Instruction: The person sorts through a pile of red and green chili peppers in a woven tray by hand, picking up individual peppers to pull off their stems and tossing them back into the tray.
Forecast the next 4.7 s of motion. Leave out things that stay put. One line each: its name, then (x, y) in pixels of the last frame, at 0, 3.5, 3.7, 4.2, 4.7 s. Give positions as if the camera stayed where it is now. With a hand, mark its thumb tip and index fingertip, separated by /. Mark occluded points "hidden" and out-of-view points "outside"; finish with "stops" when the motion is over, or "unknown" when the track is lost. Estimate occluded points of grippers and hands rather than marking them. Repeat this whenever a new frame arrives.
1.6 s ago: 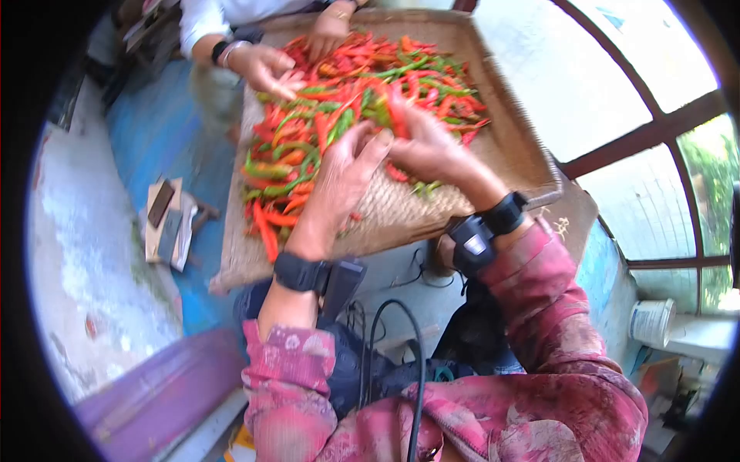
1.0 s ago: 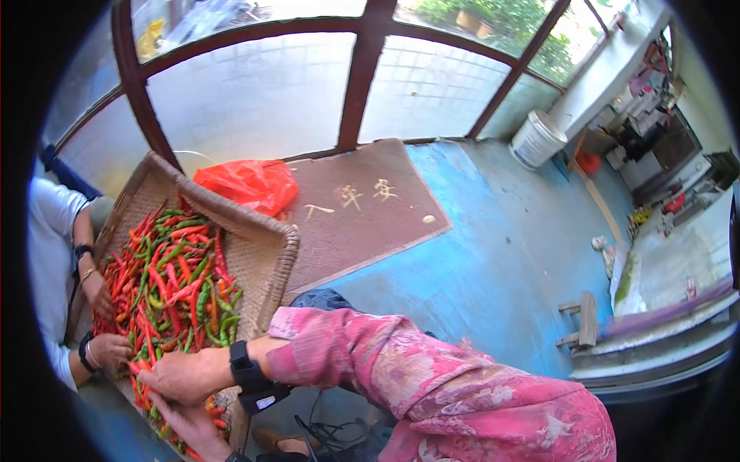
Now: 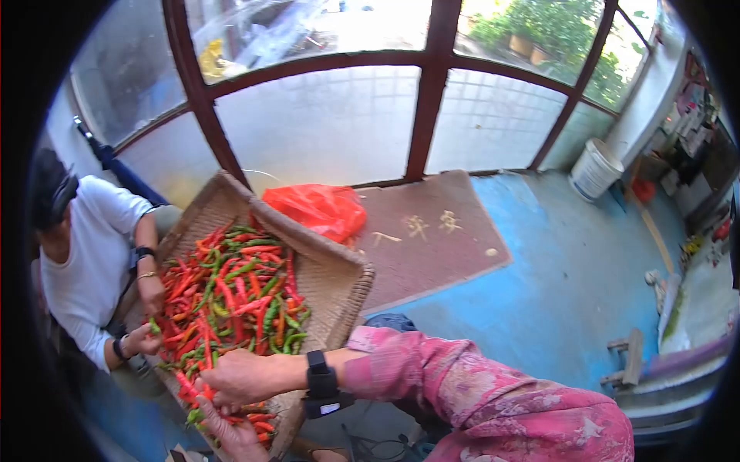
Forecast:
light green chili pepper: hidden hidden hidden (194, 418) (174, 441)
brownish green chili pepper: hidden hidden hidden (247, 418) (221, 425)
left hand: (197, 396)/(199, 382) (232, 402)/(243, 383) (267, 409)/(246, 386) (194, 400)/(201, 392) (164, 424)/(175, 416)
right hand: (226, 400)/(228, 386) (213, 369)/(223, 364) (229, 393)/(237, 378) (198, 325)/(209, 338) (232, 424)/(244, 417)

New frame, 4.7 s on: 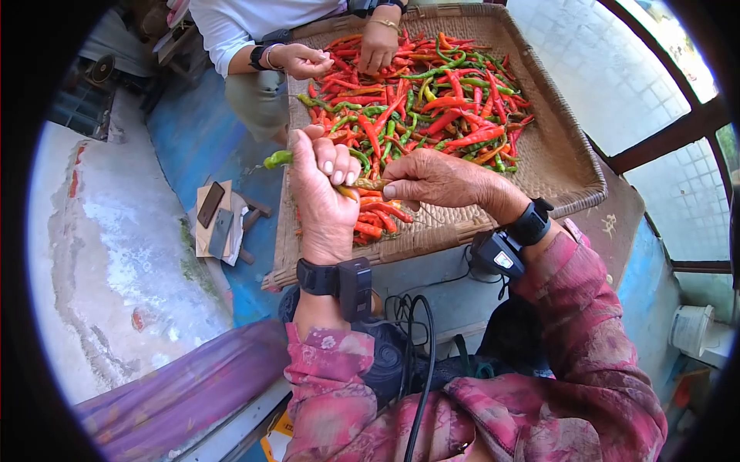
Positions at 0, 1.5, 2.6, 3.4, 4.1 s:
brownish green chili pepper: (371, 184) (412, 154) hidden hidden hidden
curved green chili pepper: hidden hidden (398, 146) (379, 176) (401, 177)
left hand: (292, 131)/(320, 132) (366, 126)/(379, 130) (404, 152)/(395, 136) (361, 139)/(365, 141) (371, 130)/(387, 115)
right hand: (386, 192)/(399, 198) (422, 172)/(424, 152) (400, 160)/(405, 153) (394, 180)/(397, 176) (393, 148)/(390, 151)

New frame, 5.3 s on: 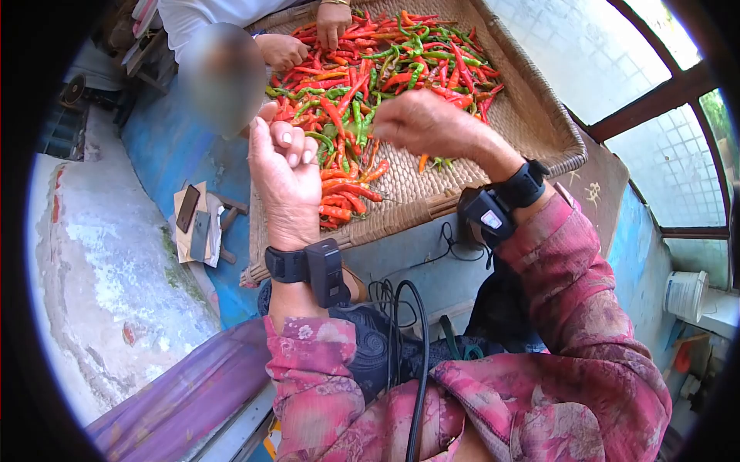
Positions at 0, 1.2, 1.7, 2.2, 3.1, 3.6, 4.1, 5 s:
orange chili pepper: hidden (382, 94) (399, 91) hidden hidden hidden hidden hidden
olive-orange chili pepper: hidden hidden (341, 89) (371, 80) hidden hidden hidden hidden
slender orange-red chili pepper: hidden hidden hidden hidden hidden (369, 82) (403, 45) hidden
left hand: (254, 119)/(274, 105) (376, 119)/(384, 118) (334, 110)/(354, 121) (366, 120)/(373, 129) (339, 135)/(332, 134) (341, 121)/(340, 122) (325, 117)/(341, 124) (234, 121)/(237, 111)
right hand: (378, 128)/(389, 127) (379, 102)/(375, 107) (386, 88)/(399, 104) (356, 91)/(355, 105) (349, 126)/(355, 125) (353, 91)/(359, 97) (384, 57)/(382, 73) (391, 75)/(399, 71)

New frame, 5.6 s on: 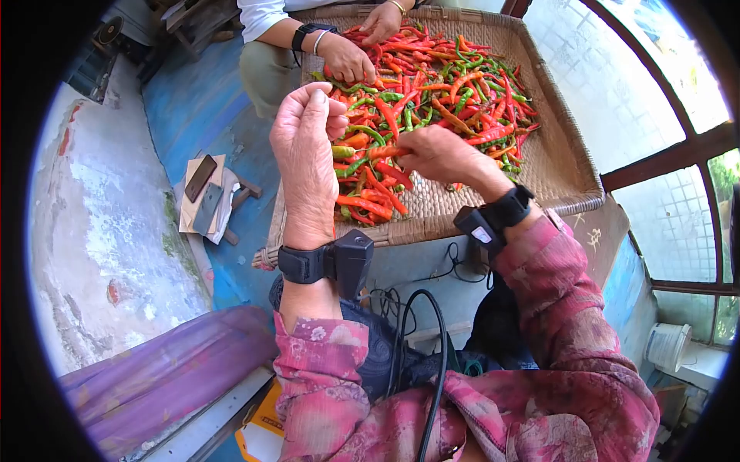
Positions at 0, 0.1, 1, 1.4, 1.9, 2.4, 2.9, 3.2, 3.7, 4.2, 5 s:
plump orange-red chili pepper: (390, 151) (398, 130) (406, 93) hidden hidden hidden hidden hidden hidden hidden hidden
red chili pepper: hidden hidden hidden hidden (397, 95) (384, 94) (492, 61) hidden hidden hidden hidden
left hand: (317, 90)/(327, 86) (321, 90)/(331, 87) (382, 90)/(379, 82) (332, 86)/(333, 79) (338, 88)/(343, 83) (385, 95)/(395, 94) (343, 90)/(343, 81) (337, 87)/(342, 79) (349, 84)/(357, 80) (398, 97)/(393, 94) (400, 113)/(397, 93)
right hand: (402, 159)/(406, 155) (414, 143)/(416, 142) (422, 109)/(424, 121) (392, 139)/(389, 123) (403, 119)/(401, 113) (402, 149)/(417, 130) (483, 64)/(465, 73) (411, 137)/(408, 105) (401, 152)/(396, 124) (423, 140)/(421, 120) (404, 111)/(389, 110)

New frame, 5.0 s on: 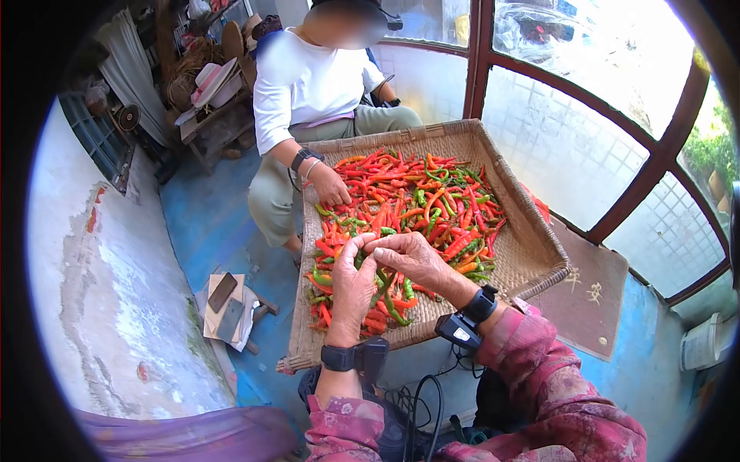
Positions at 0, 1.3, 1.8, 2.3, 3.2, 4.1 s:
large red chili pepper: (379, 224) (408, 220) (401, 216) (411, 209) hidden hidden
long green chili pepper: hidden hidden (380, 235) (379, 239) (408, 223) (415, 207)
wrinkled green chili pepper: hidden hidden hidden hidden (360, 253) (341, 250)
left hand: (375, 251)/(372, 235) (399, 252)/(388, 236) (384, 247)/(360, 227) (372, 248)/(357, 230) (373, 257)/(337, 228) (330, 245)/(336, 233)
right hand: (375, 252)/(367, 250) (405, 211)/(402, 224) (387, 233)/(384, 238) (409, 212)/(407, 229) (412, 210)/(402, 223) (428, 197)/(423, 212)

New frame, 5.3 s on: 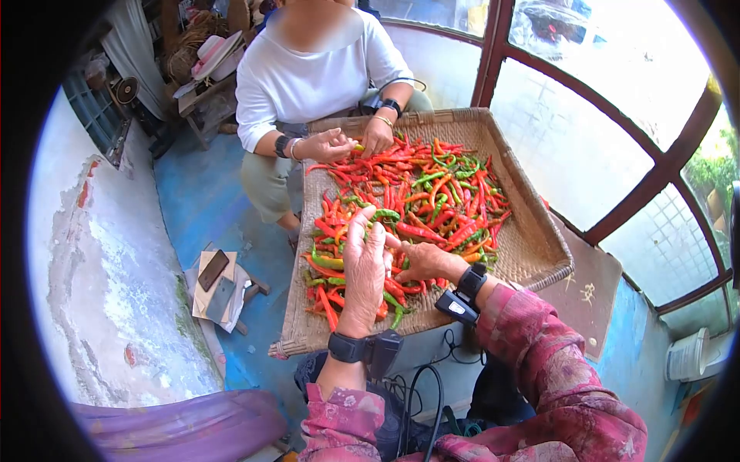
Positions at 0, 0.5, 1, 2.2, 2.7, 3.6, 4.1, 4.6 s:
green chili pepper: hidden hidden hidden hidden hidden (363, 236) (348, 233) hidden
thin red chili pepper: hidden hidden hidden hidden hidden (390, 211) (394, 235) hidden
left hand: (377, 223)/(376, 209) (392, 226)/(386, 207) (377, 221)/(352, 207) (349, 230)/(361, 239) (397, 245)/(404, 246) (389, 229)/(383, 228) (376, 223)/(372, 231) (328, 223)/(340, 227)
right hand: (398, 281)/(404, 252) (374, 278)/(387, 250) (386, 258)/(391, 245) (385, 232)/(380, 231) (391, 216)/(393, 208) (407, 208)/(398, 198) (402, 235)/(408, 248) (381, 278)/(379, 255)

